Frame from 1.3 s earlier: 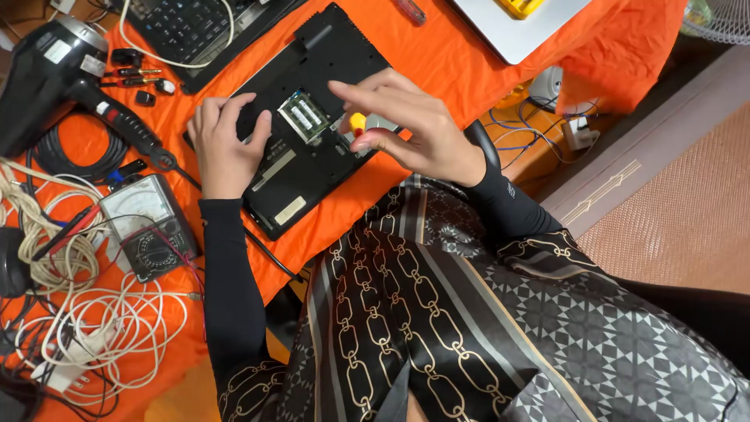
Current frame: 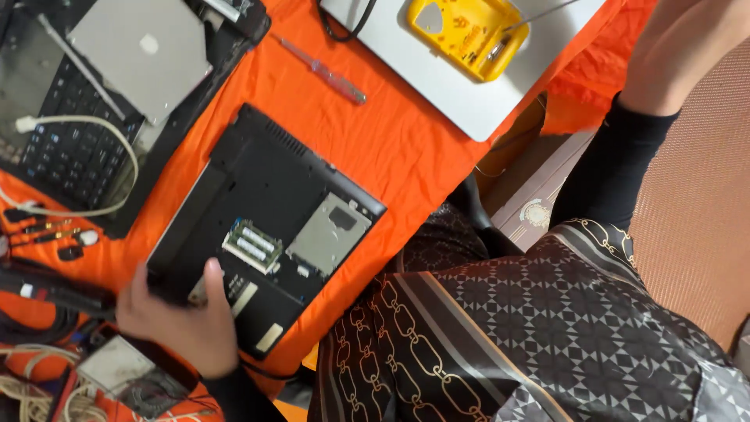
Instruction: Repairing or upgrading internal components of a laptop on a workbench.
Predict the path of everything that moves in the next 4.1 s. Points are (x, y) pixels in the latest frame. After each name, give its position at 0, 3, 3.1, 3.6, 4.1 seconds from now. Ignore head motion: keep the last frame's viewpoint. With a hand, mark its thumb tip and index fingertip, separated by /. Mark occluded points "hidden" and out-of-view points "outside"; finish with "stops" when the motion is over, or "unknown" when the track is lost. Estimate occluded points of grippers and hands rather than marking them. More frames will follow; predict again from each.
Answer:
left hand: (216, 265)/(151, 269) (232, 293)/(205, 299) (231, 294)/(205, 299) (260, 277)/(202, 279) (288, 256)/(181, 270)

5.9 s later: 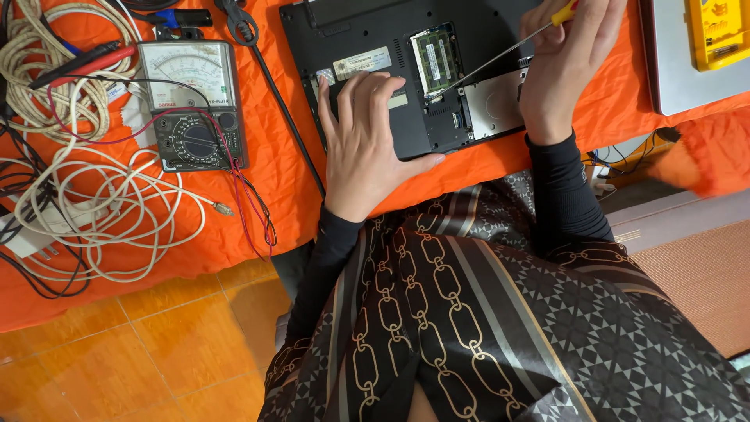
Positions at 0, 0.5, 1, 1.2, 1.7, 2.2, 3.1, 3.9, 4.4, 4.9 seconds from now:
long screwdriver with yellow and red handle: (525, 40) (544, 43) (550, 54) (547, 59) (491, 69) (461, 71) (463, 68) (475, 61) (482, 60) (475, 59)
left hand: (439, 156)/(394, 84) (441, 156)/(395, 86) (439, 157)/(395, 85) (439, 156)/(394, 86) (441, 154)/(391, 85) (444, 152)/(392, 92) (440, 147)/(393, 104) (439, 144)/(390, 100) stops
right hand: outside (609, 4)/(582, 10) (594, 30)/(580, 27) (576, 44)/(566, 34) (466, 79)/(481, 62) (438, 75)/(452, 30) (446, 72)/(457, 39) (474, 59)/(477, 28) (462, 59)/(480, 23) (470, 56)/(479, 15)

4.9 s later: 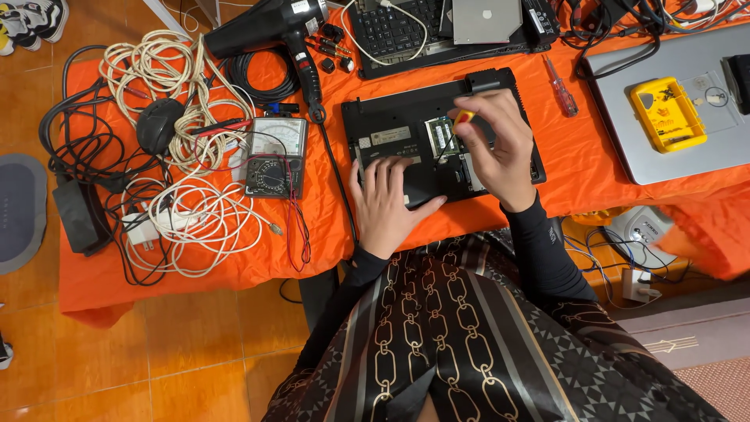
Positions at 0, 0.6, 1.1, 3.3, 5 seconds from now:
long screwdriver with yellow and red handle: (459, 124) (458, 123) (464, 120) (668, 201) hidden
left hand: (443, 198)/(407, 163) (443, 198)/(407, 163) (444, 197)/(407, 163) (380, 137)/(351, 131) (382, 131)/(355, 121)
right hand: (456, 123)/(459, 99) (458, 119)/(459, 104) (457, 118)/(462, 98) outside unknown

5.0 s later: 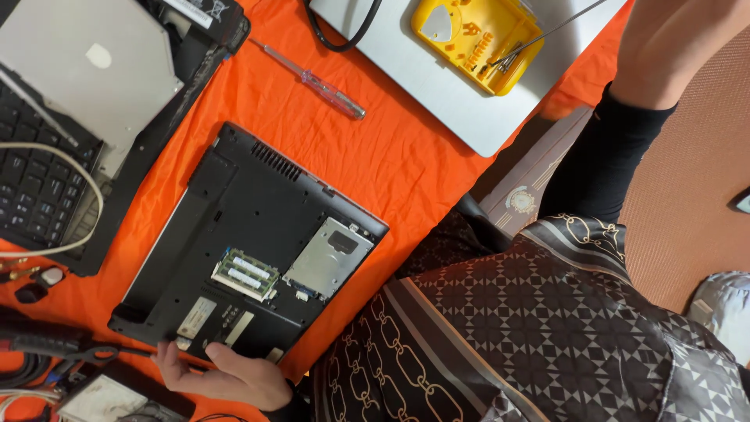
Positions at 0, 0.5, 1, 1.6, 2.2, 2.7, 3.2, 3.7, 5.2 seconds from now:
long screwdriver with yellow and red handle: hidden hidden hidden (348, 108) (353, 45) (350, 36) (353, 29) (354, 25) (216, 274)
left hand: (210, 340)/(176, 344) (193, 336)/(145, 335) (165, 355)/(121, 348) (171, 352)/(131, 352) (171, 348)/(138, 342) (174, 345)/(139, 341) (174, 348)/(141, 341) (174, 348)/(141, 343) (182, 349)/(147, 348)

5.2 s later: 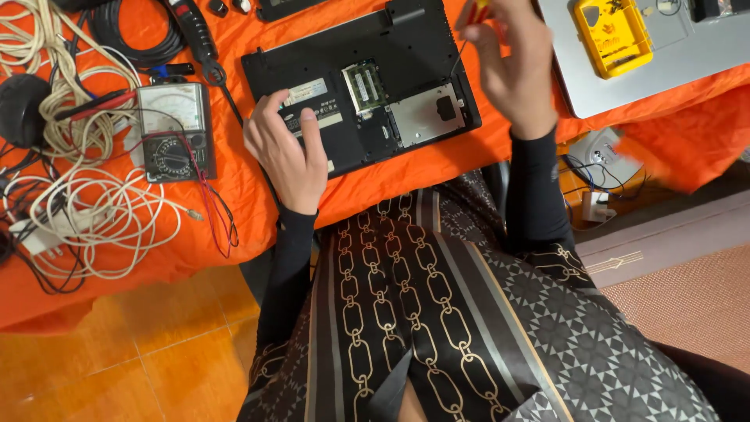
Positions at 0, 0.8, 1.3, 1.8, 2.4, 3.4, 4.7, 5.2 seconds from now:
long screwdriver with yellow and red handle: (471, 23) (488, 50) (470, 36) (463, 37) (462, 44) (471, 47) (471, 42) (469, 48)
left hand: (308, 113)/(286, 95) (311, 114)/(289, 95) (320, 123)/(297, 105) (321, 124)/(299, 108) (321, 121)/(299, 107) stops
right hand: (478, 22)/(478, 15) (496, 41)/(491, 13) (471, 32)/outside (468, 17)/outside (465, 22)/outside (479, 27)/outside (473, 22)/outside (476, 29)/outside

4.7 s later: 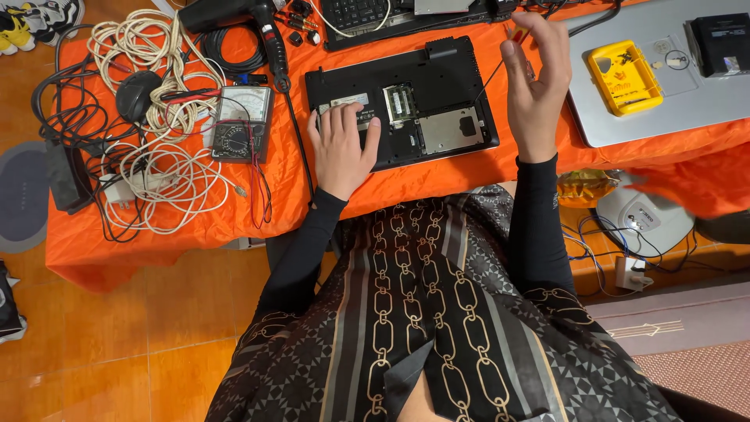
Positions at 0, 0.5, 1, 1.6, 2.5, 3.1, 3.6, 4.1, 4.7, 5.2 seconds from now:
right hand: (506, 43)/(515, 21) (508, 44)/(508, 18) (519, 38)/(513, 16) (507, 43)/(509, 18) (506, 39)/(507, 17) (498, 45)/(506, 25) (500, 50)/(511, 44) unknown

